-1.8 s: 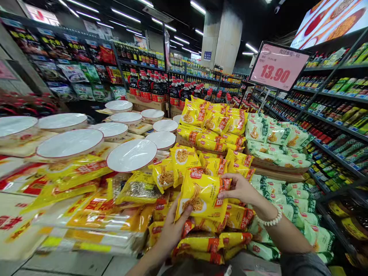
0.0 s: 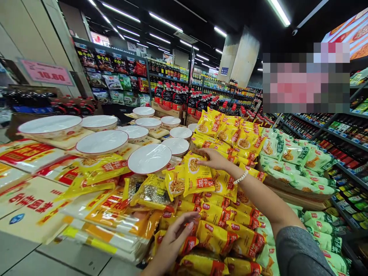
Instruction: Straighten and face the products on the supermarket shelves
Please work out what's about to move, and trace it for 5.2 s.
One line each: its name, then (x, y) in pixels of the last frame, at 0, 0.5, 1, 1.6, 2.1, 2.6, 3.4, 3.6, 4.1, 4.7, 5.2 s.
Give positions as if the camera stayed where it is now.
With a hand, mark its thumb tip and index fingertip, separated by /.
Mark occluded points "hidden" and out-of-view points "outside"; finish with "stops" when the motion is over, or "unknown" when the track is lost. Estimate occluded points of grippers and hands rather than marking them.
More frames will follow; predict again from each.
yellow noodle packet: (198, 175) (198, 181) (207, 155) (229, 133) (228, 134) (228, 134) (228, 134) (228, 134) (228, 134) (228, 134) hidden
yellow noodle packet: (175, 182) (175, 182) (175, 182) (175, 182) (182, 174) (186, 170) (206, 125) stops
yellow noodle packet: hidden hidden hidden hidden hidden (186, 176) (186, 176) (186, 176) (185, 176) (191, 168) (218, 129)
yellow noodle packet: (153, 192) (153, 192) (153, 192) (153, 192) (153, 192) (153, 192) (153, 192) (153, 192) (156, 193) (160, 193) (162, 192)
left hand: (193, 221)/(197, 213) (195, 193)/(194, 194) (193, 198)/(201, 195) (185, 215)/(197, 209) (190, 202)/(194, 190) (175, 187)/(177, 174) (162, 205)/(168, 192) (156, 202)/(159, 190) (141, 208)/(151, 190) (146, 202)/(152, 189) (147, 201)/(153, 188)
right hand: (197, 165)/(197, 152) (196, 170)/(198, 163) (211, 159)/(217, 148) (226, 133)/(227, 127) (229, 131)/(230, 128) (188, 157)/(196, 167) (211, 126)/(219, 118) (215, 129)/(216, 116) (194, 186)/(188, 173) (192, 175)/(188, 170) (222, 137)/(226, 126)

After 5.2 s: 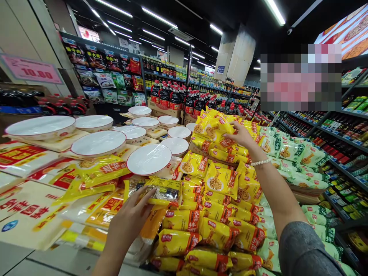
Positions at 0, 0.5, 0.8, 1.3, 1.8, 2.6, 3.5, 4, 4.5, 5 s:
yellow noodle packet: (219, 129) (225, 137) stops
yellow noodle packet: (163, 192) (164, 192) (165, 191) (183, 192) (257, 143) (250, 146) stops
yellow noodle packet: (133, 189) (133, 189) (133, 189) (133, 189) (133, 189) (133, 189) (153, 193) (192, 173) (187, 183) (194, 168)
left hand: (149, 201)/(154, 189) (149, 201)/(155, 188) (147, 202)/(156, 188) (159, 203)/(166, 192) (165, 210)/(157, 188) (160, 209)/(161, 192) (154, 188)/(142, 199) (198, 164)/(198, 163) (187, 189)/(188, 175) (190, 175)/(187, 169)
right hand: (223, 136)/(226, 126) (225, 138)/(227, 132) (227, 136)/(229, 132) (197, 193)/(187, 172) (256, 148)/(259, 145) (251, 150)/(265, 145) (262, 234)/(263, 223) (261, 232)/(260, 225) (270, 236)/(270, 231) (278, 244)/(276, 241)

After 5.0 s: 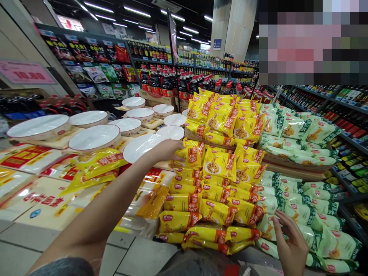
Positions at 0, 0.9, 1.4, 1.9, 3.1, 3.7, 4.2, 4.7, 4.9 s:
yellow noodle packet: (94, 159) (103, 155) (91, 164) (152, 175) (189, 152) (187, 162) (184, 158) (188, 164) (189, 164)
yellow noodle packet: (104, 167) (104, 167) (104, 167) (104, 167) (104, 167) (103, 174) (143, 172) (223, 163) (218, 174)
left hand: (185, 161)/(182, 155) (98, 139)/(88, 140) (95, 162)/(90, 176) (140, 184)/(134, 193) (141, 164)/(137, 158) (98, 175)/(72, 182) (139, 190)/(117, 179) (187, 169)/(192, 157) (189, 165)/(193, 157)

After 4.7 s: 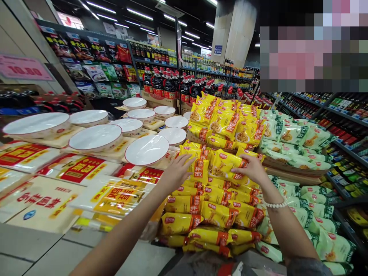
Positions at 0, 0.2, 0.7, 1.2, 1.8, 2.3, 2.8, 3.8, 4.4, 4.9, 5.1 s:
yellow noodle packet: (228, 166) (222, 177) (223, 176) (223, 176) (224, 178) (224, 180) (224, 182) (225, 177) (224, 171) (223, 168) (224, 171)
left hand: (191, 171)/(196, 160) (192, 167)/(196, 159) (218, 185)/(223, 163) (218, 184)/(222, 165) (217, 186)/(222, 168) (216, 188)/(220, 173) (218, 188)/(221, 174) (221, 184)/(223, 162) (222, 176)/(225, 158) (219, 176)/(224, 154) (221, 177)/(230, 157)
right hand: (231, 170)/(236, 160) (222, 178)/(225, 167) (224, 163)/(223, 155) (221, 161)/(226, 158) (222, 168)/(222, 156) (225, 153)/(230, 156) (230, 157)/(232, 155) (234, 150)/(241, 146) (233, 149)/(237, 152) (249, 162)/(250, 158) (250, 176)/(247, 164)

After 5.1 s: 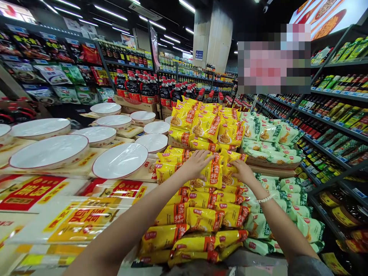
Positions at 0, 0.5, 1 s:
left hand: (205, 179)/(213, 158) (201, 180)/(212, 166) (176, 178)/(181, 165)
right hand: (234, 175)/(230, 164) (232, 178)/(225, 163) (216, 207)/(212, 192)

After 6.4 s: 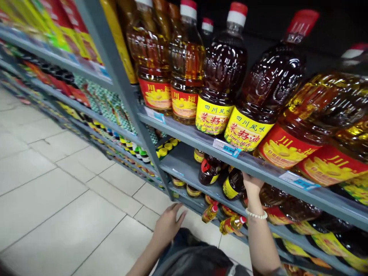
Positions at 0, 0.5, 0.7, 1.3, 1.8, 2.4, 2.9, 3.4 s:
left hand: (184, 209)/(184, 205) (204, 168)/(202, 163) (202, 166)/(202, 161) (206, 161)/(210, 159) (220, 177)/(207, 154) (214, 176)/(207, 154) unknown
right hand: (242, 166)/(247, 162) (238, 164)/(243, 162) (238, 166)/(245, 162) (234, 169)/(242, 164) (235, 172)/(244, 164) (234, 171)/(243, 163) (235, 169)/(243, 165) (236, 169)/(241, 166)

